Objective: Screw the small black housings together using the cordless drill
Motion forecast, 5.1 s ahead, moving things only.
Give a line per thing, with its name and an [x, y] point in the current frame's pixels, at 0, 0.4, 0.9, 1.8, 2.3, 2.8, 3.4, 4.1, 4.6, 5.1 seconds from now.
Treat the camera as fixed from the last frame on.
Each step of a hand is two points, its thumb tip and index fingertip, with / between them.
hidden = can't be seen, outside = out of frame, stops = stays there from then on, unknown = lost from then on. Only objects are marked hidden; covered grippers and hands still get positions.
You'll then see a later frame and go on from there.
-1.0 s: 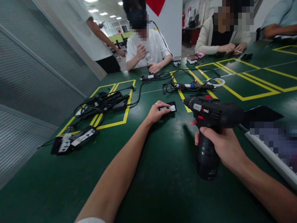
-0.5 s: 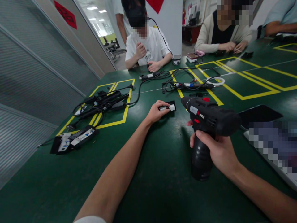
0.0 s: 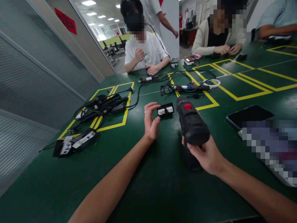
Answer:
black cordless drill: [192, 129] [138, 144] [125, 140] [139, 140] [141, 138] [141, 138] [143, 137] stops
left hand: [161, 116]/[160, 106] [156, 150]/[158, 135] [146, 145]/[146, 132] [149, 150]/[155, 141] [151, 144]/[156, 138] stops
right hand: [186, 142]/[191, 113] [158, 169]/[148, 137] [169, 107]/[169, 98] [168, 108]/[168, 101] [168, 108]/[168, 101] [168, 108]/[167, 101] stops

